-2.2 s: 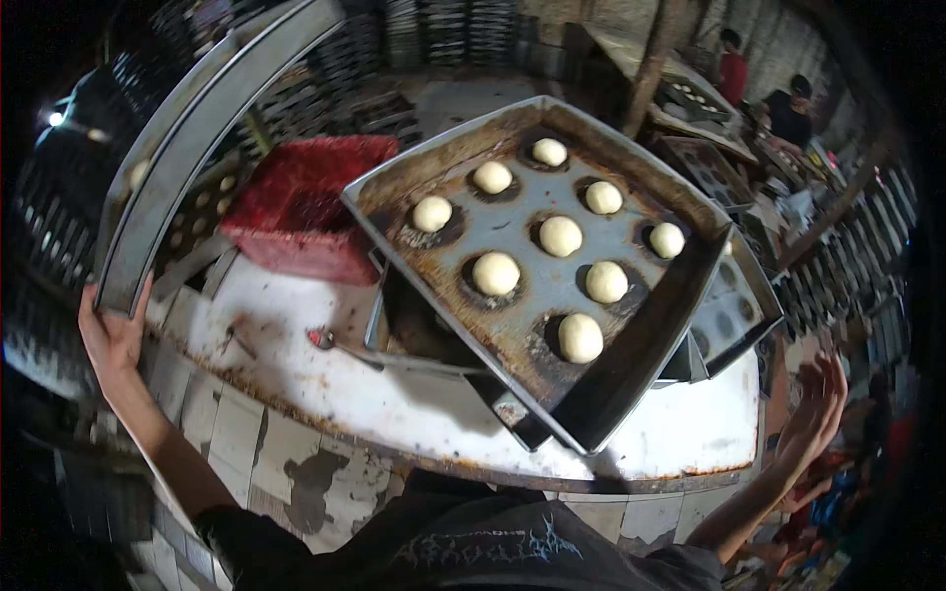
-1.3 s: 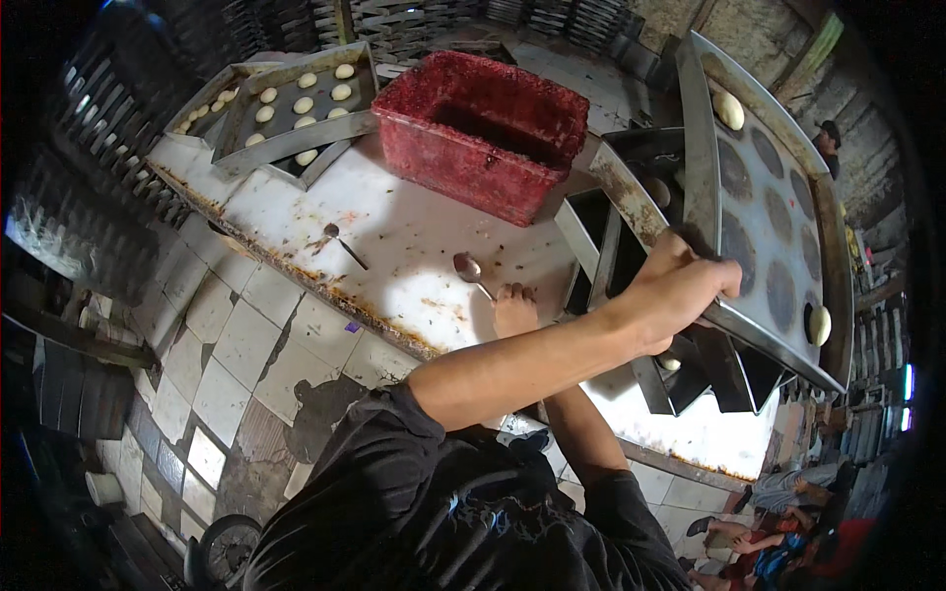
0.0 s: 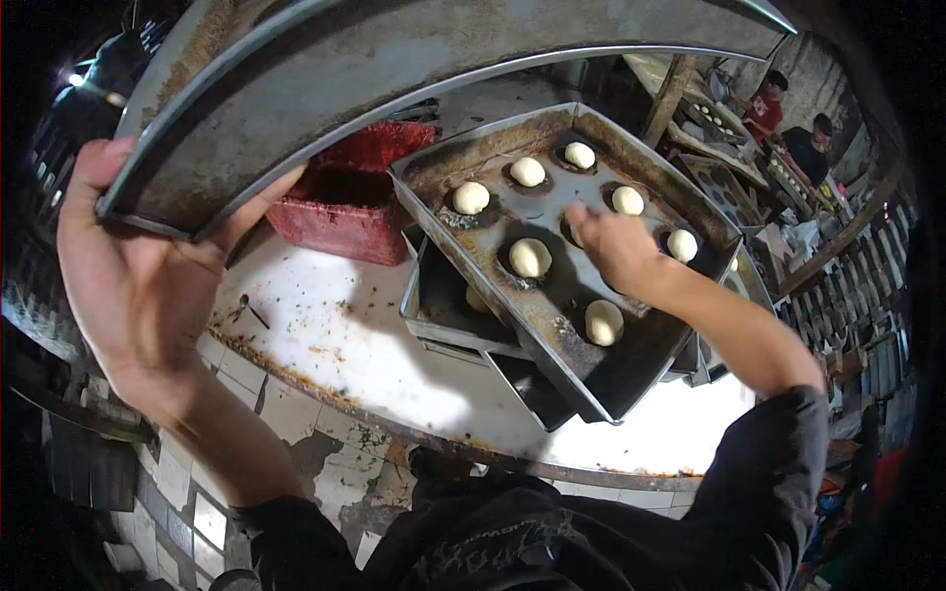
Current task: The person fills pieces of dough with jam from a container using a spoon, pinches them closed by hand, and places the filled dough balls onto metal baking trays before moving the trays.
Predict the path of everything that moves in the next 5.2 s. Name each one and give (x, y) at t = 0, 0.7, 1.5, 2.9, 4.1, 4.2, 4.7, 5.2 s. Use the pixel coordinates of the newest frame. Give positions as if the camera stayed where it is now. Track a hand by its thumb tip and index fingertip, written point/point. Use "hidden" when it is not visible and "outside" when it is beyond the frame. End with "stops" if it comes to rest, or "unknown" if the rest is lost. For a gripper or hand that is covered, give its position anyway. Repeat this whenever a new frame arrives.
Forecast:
metal baking tray with dark round marks: (392, 81) (536, 170) (588, 215) (585, 188) stops
large metal jam spoon: hidden hidden (765, 396) (740, 424) (756, 231) (758, 235) (448, 362) (352, 234)
pale dough ball: hidden hidden hidden (712, 261) (351, 194) (375, 195) (352, 360) (255, 318)
left hand: (106, 167)/(186, 92) (340, 261)/(374, 244) (383, 358)/(420, 348) (707, 260)/(712, 257) (338, 220)/(339, 185) (363, 211)/(367, 174) (342, 361)/(362, 339) (251, 323)/(266, 316)
right hand: (591, 231)/(583, 212) (805, 438)/(792, 442) (747, 423)/(739, 420) (726, 447)/(723, 444) (748, 276)/(747, 274) (756, 280)/(755, 278) (439, 386)/(442, 354) (352, 192)/(361, 196)

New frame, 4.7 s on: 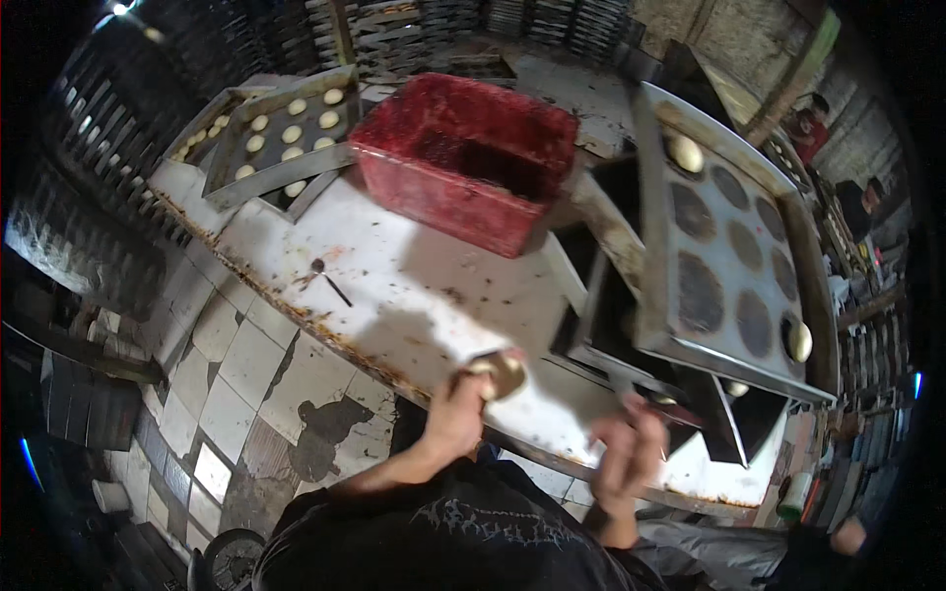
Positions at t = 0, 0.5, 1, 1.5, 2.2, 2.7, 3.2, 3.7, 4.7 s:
large metal jam spoon: (658, 409) (529, 234) (445, 143) (414, 264) (471, 342) stops
pale dough ball: (497, 374) (345, 294) (336, 278) (361, 243) (422, 428) (475, 539) outside outside (581, 550)
left hand: (486, 374)/(510, 350) (344, 302)/(359, 293) (328, 282)/(348, 274) (335, 230)/(369, 229) (395, 420)/(427, 390) (448, 524)/(482, 511) outside/(556, 590) outside/(559, 589) (572, 543)/(585, 525)
right hand: (634, 427)/(642, 396) (483, 165)/(490, 171) (462, 147)/(467, 158) (437, 280)/(426, 262) (427, 395)/(421, 395) (476, 559)/(486, 536) outside (623, 583)/(612, 583) (599, 557)/(611, 544)

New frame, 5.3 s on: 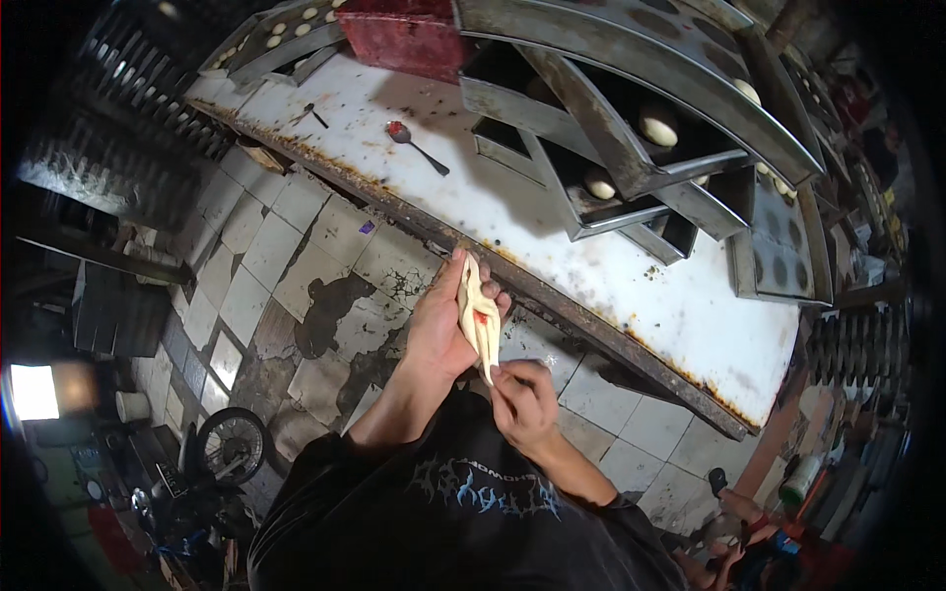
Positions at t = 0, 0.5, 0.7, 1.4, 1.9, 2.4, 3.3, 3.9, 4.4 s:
pale dough ball: (480, 318) (402, 361) (410, 349) (516, 481) (613, 407) (660, 347) (651, 403) (581, 359) (648, 342)
left hand: (452, 255)/(473, 264) (403, 330)/(445, 290) (392, 333)/(421, 297) (528, 484)/(564, 426) (614, 398)/(629, 392) (660, 339)/(665, 319) (648, 384)/(641, 359) (578, 351)/(591, 324) (652, 327)/(658, 308)
right hand: (495, 374)/(503, 374) (413, 356)/(425, 339) (422, 354)/(432, 343) (526, 485)/(544, 480) (603, 432)/(627, 426) (670, 357)/(682, 357) (647, 424)/(661, 414) (599, 372)/(606, 359) (659, 358)/(678, 343)

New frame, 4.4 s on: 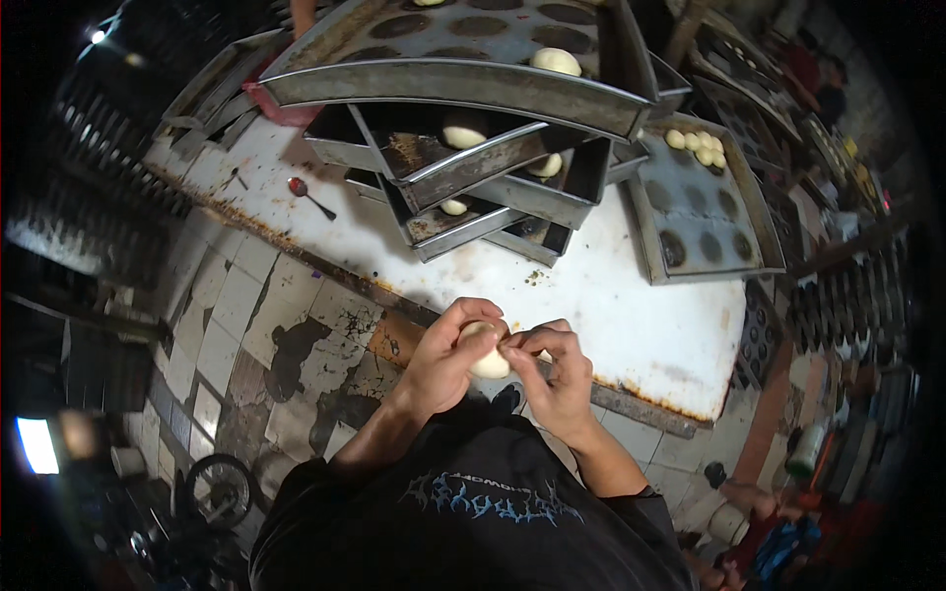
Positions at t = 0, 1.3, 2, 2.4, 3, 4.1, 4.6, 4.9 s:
large metal jam spoon: (309, 197) (309, 197) (309, 197) (309, 197) (309, 197) (297, 174) (277, 178) (311, 192)
pale dough ball: (486, 350) (354, 60) stops
pale dough ball: hidden hidden hidden (671, 141) (489, 297) (291, 234) (255, 175) (239, 158)
left hand: (489, 334)/(497, 313) (318, 319)/(395, 310) (440, 314)/(473, 318) (430, 341)/(446, 336) (362, 359)/(398, 321) (278, 241)/(289, 231) (243, 171)/(259, 165) (223, 166)/(242, 151)
right hand: (500, 365)/(517, 348) (327, 61)/(373, 32) (712, 219)/(709, 227) (674, 132)/(662, 136) (459, 371)/(478, 336) (298, 188)/(306, 190) (283, 193)/(280, 185) (317, 210)/(316, 203)

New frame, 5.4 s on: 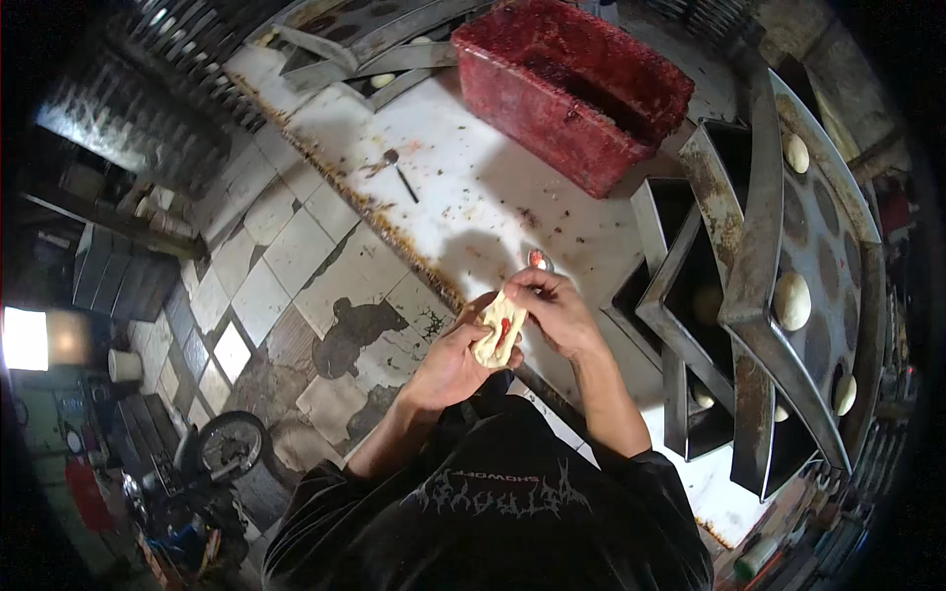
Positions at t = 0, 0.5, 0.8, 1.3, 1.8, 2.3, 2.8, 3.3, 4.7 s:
pale dough ball: (500, 329) (503, 422) (552, 491) (643, 557) (694, 540) (732, 516) (716, 542) (683, 552) (727, 509)
left hand: (484, 329)/(505, 297) (503, 429)/(509, 400) (555, 482)/(562, 475) (648, 558)/(658, 543) (702, 546)/(713, 535) (743, 524)/(752, 513) (735, 535)/(731, 534) (686, 550)/(691, 544) (701, 531)/(706, 524)
right hand: (512, 296)/(509, 300) (522, 440)/(526, 431) (546, 519)/(567, 514) (630, 584)/(638, 583) (691, 559)/(700, 557) (731, 527)/(742, 521) (730, 544)/(737, 538) (690, 566)/(702, 562) (726, 510)/(744, 494)

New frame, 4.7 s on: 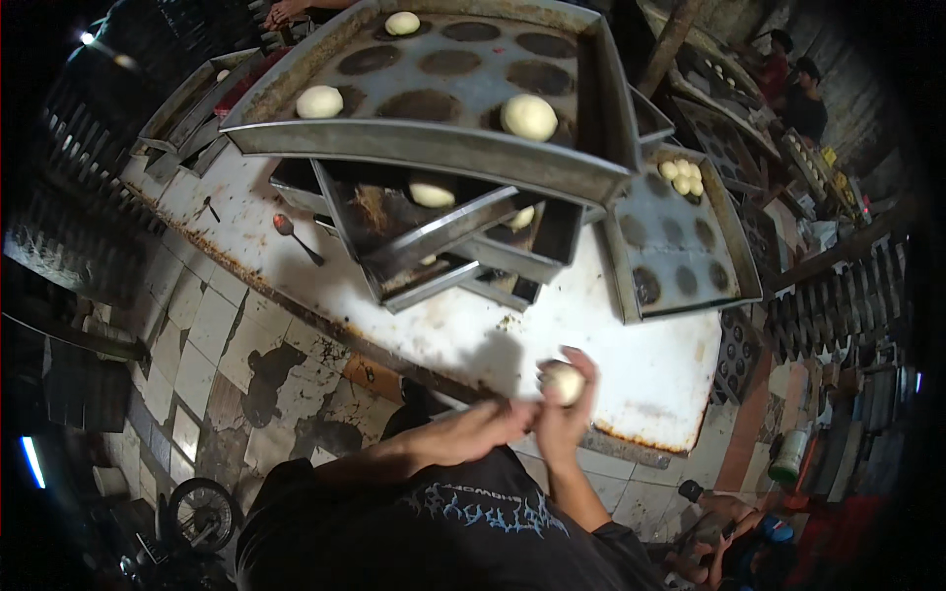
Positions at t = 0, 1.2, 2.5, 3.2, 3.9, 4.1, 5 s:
large metal jam spoon: (294, 236) (294, 236) (294, 236) hidden hidden (261, 99) (232, 224)
pale dough ball: (560, 383) (428, 101) stops
pale dough ball: hidden hidden (318, 429) (253, 250) (211, 208) (220, 188) (208, 267)
left hand: (515, 416)/(537, 411) (498, 396)/(519, 391) (302, 432)/(304, 414) (250, 261)/(254, 248) (200, 207)/(218, 209) (211, 189)/(224, 186) (196, 269)/(212, 239)
right hand: (544, 380)/(568, 352) (726, 144)/(719, 146) (269, 376)/(272, 373) (249, 190)/(254, 189) (311, 115)/(316, 120) (263, 95)/(269, 97) (239, 240)/(241, 246)

